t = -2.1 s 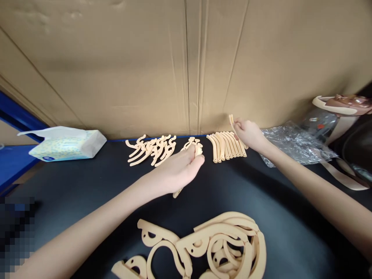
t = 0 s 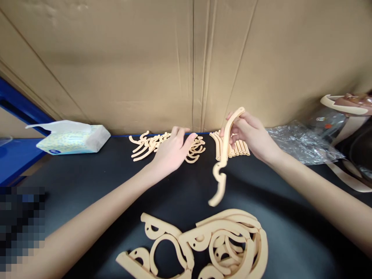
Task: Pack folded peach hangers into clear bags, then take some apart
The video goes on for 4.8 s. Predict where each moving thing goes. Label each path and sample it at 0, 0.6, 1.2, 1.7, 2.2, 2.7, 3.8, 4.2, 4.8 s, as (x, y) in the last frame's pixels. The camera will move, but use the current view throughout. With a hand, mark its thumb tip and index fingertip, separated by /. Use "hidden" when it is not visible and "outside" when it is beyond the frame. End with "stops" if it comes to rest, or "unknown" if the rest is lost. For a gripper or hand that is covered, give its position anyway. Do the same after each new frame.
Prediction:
peach folding hanger: (224, 151) (206, 143) (207, 146) (242, 125) (241, 142) hidden hidden hidden hidden
peach folding hanger: (228, 235) (228, 235) (228, 235) (228, 235) (229, 233) (236, 178) (257, 157) (240, 161) (194, 136)
peach hanger end piece: hidden hidden hidden hidden hidden hidden (204, 143) (181, 141) hidden
left hand: (196, 135)/(196, 139) (204, 139)/(202, 154) (197, 146)/(198, 152) (180, 133)/(173, 143) (194, 233)/(195, 223) (214, 153)/(209, 154) (205, 142)/(200, 152) (184, 125)/(183, 132) (202, 143)/(199, 148)
right hand: (230, 116)/(228, 122) (216, 144)/(215, 150) (212, 149)/(212, 153) (236, 121)/(235, 125) (238, 148)/(237, 143) (217, 149)/(214, 157) (217, 124)/(213, 135) (226, 120)/(221, 117) (228, 120)/(234, 118)

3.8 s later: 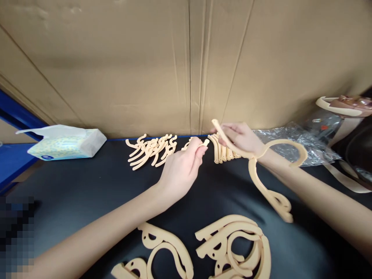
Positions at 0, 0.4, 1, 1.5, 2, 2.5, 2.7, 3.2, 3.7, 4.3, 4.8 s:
peach folding hanger: (256, 160) (239, 164) (192, 140) (187, 138) (188, 153) (202, 168) (206, 166) (206, 161) (201, 165) (213, 152) (214, 141)
peach hanger arm piece: hidden hidden hidden hidden hidden (226, 157) (238, 140) (243, 143) (240, 143) hidden hidden
peach hanger end piece: (202, 147) (179, 144) hidden hidden hidden hidden hidden hidden hidden hidden hidden
left hand: (203, 146)/(198, 156) (182, 129)/(181, 135) (200, 148)/(197, 152) (180, 155)/(195, 140) (187, 167)/(201, 159) (204, 180)/(200, 173) (205, 179)/(204, 178) (223, 155)/(221, 152) (219, 144)/(218, 155) (205, 138)/(200, 148) (208, 136)/(206, 154)
right hand: (216, 127)/(211, 138) (224, 123)/(219, 119) (226, 123)/(232, 121) (215, 145)/(214, 139) (208, 150)/(202, 145) (210, 150)/(211, 144) (226, 139)/(229, 133) (235, 140)/(238, 137) (233, 139)/(235, 137) (204, 144)/(209, 151) (216, 137)/(214, 144)

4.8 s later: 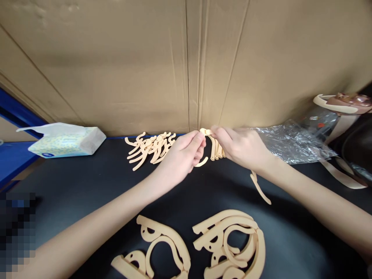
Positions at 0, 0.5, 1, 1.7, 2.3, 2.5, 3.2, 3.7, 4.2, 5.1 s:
peach folding hanger: (210, 138) (229, 159) (202, 137) (230, 124) (223, 144) (222, 144) hidden hidden hidden hidden
peach folding hanger: (239, 227) (239, 227) (239, 227) (239, 227) (239, 227) (244, 227) (231, 177) (245, 168) (260, 157) (188, 152)
peach hanger end piece: hidden hidden hidden (167, 140) (172, 164) stops
peach hanger end piece: hidden hidden hidden hidden hidden hidden hidden (196, 159) (163, 145) hidden
left hand: (204, 133)/(203, 151) (193, 133)/(195, 136) (199, 129)/(198, 143) (172, 132)/(167, 139) (205, 222)/(205, 221) (214, 249)/(205, 228) (202, 137)/(202, 147) (197, 141)/(192, 151) (179, 126)/(175, 136) (195, 153)/(200, 156)
right hand: (213, 135)/(211, 141) (226, 114)/(227, 124) (214, 136)/(218, 142) (223, 116)/(224, 121) (215, 153)/(212, 147) (215, 154)/(215, 149) (204, 143)/(203, 146) (211, 135)/(212, 148) (229, 113)/(229, 121) (214, 142)/(210, 142)

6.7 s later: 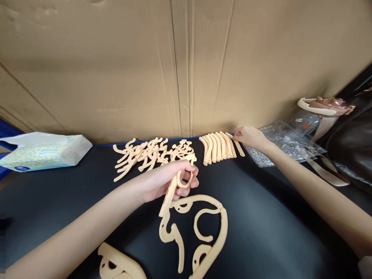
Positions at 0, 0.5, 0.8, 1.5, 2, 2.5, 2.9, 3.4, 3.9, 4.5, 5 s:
peach folding hanger: (174, 188) (183, 173) (186, 157) (183, 141) (199, 129) (201, 149) (220, 153) (226, 147) (225, 150) (224, 150) (229, 145)
peach hanger end piece: (169, 180) (169, 180) (169, 180) (169, 180) (169, 180) (169, 180) (169, 180) (167, 179) (161, 177) (149, 159) hidden
peach hanger hook: hidden hidden hidden hidden hidden (192, 167) (181, 157) (178, 165) (178, 165) (178, 165) hidden
left hand: (198, 172)/(193, 176) (184, 146)/(192, 157) (196, 151)/(195, 153) (188, 139)/(200, 145) (184, 137)/(188, 148) (190, 155)/(188, 167) (184, 136)/(178, 145) (168, 184)/(169, 179) (170, 184)/(163, 180) (144, 166)/(148, 164) (187, 147)/(185, 145)
right hand: (230, 139)/(233, 136) (216, 132)/(219, 141) (186, 171)/(191, 175) (190, 168)/(193, 149) (221, 130)/(217, 128) (209, 150)/(204, 155) (203, 141)/(207, 151) (214, 127)/(210, 136) (209, 134)/(212, 143) (208, 135)/(210, 143) (215, 127)/(212, 133)

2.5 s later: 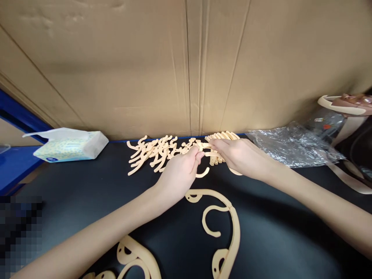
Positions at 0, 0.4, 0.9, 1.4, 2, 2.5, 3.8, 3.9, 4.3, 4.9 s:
peach folding hanger: (210, 147) (230, 151) (237, 146) (236, 148) (235, 149) (240, 143) (217, 126) (217, 124) (213, 144) (255, 126)
peach hanger end piece: (178, 176) (178, 176) (177, 175) (171, 172) (160, 155) hidden hidden hidden hidden hidden
peach hanger hook: (201, 164) (190, 154) (187, 162) (187, 162) (187, 162) hidden hidden hidden hidden hidden
left hand: (200, 153)/(198, 164) (193, 134)/(187, 143) (177, 180)/(178, 175) (179, 180)/(173, 176) (155, 162)/(158, 160) (196, 145)/(194, 143) (197, 138)/(200, 145) (194, 139)/(198, 146) (198, 149)/(199, 161) (179, 151)/(172, 160)
right hand: (219, 148)/(213, 154) (213, 138)/(217, 149) (225, 125)/(220, 134) (220, 132)/(223, 141) (219, 132)/(221, 141) (227, 125)/(222, 131) (234, 125)/(255, 131) (232, 128)/(247, 132) (219, 147)/(217, 151) (240, 112)/(240, 121)

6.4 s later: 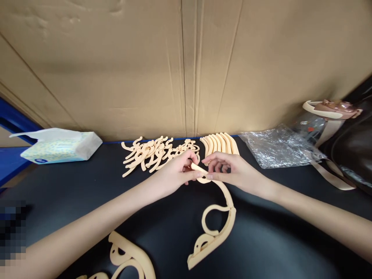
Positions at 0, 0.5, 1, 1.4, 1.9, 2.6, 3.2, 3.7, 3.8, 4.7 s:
peach folding hanger: (221, 213) (222, 188) (259, 162) (205, 148) (194, 174) (186, 186) (198, 173) (207, 174) (204, 185) (195, 183)
peach hanger arm piece: hidden hidden hidden hidden hidden hidden (225, 152) (215, 139) (210, 142) (207, 148)
peach hanger end piece: hidden (189, 195) (159, 153) hidden hidden hidden hidden hidden hidden hidden
left hand: (203, 172)/(196, 168) (199, 165)/(197, 182) (165, 141)/(160, 151) (197, 153)/(204, 168) (186, 195)/(205, 171) (198, 185)/(203, 189) (202, 181)/(203, 167) (211, 183)/(213, 172) (208, 191)/(207, 193) (212, 180)/(199, 194)
right hand: (203, 175)/(201, 166) (210, 167)/(205, 171) (219, 136)/(224, 151) (237, 125)/(241, 127) (223, 166)/(218, 162) (213, 174)/(209, 177) (207, 138)/(208, 140) (206, 132)/(207, 132) (199, 138)/(201, 135) (206, 150)/(208, 143)

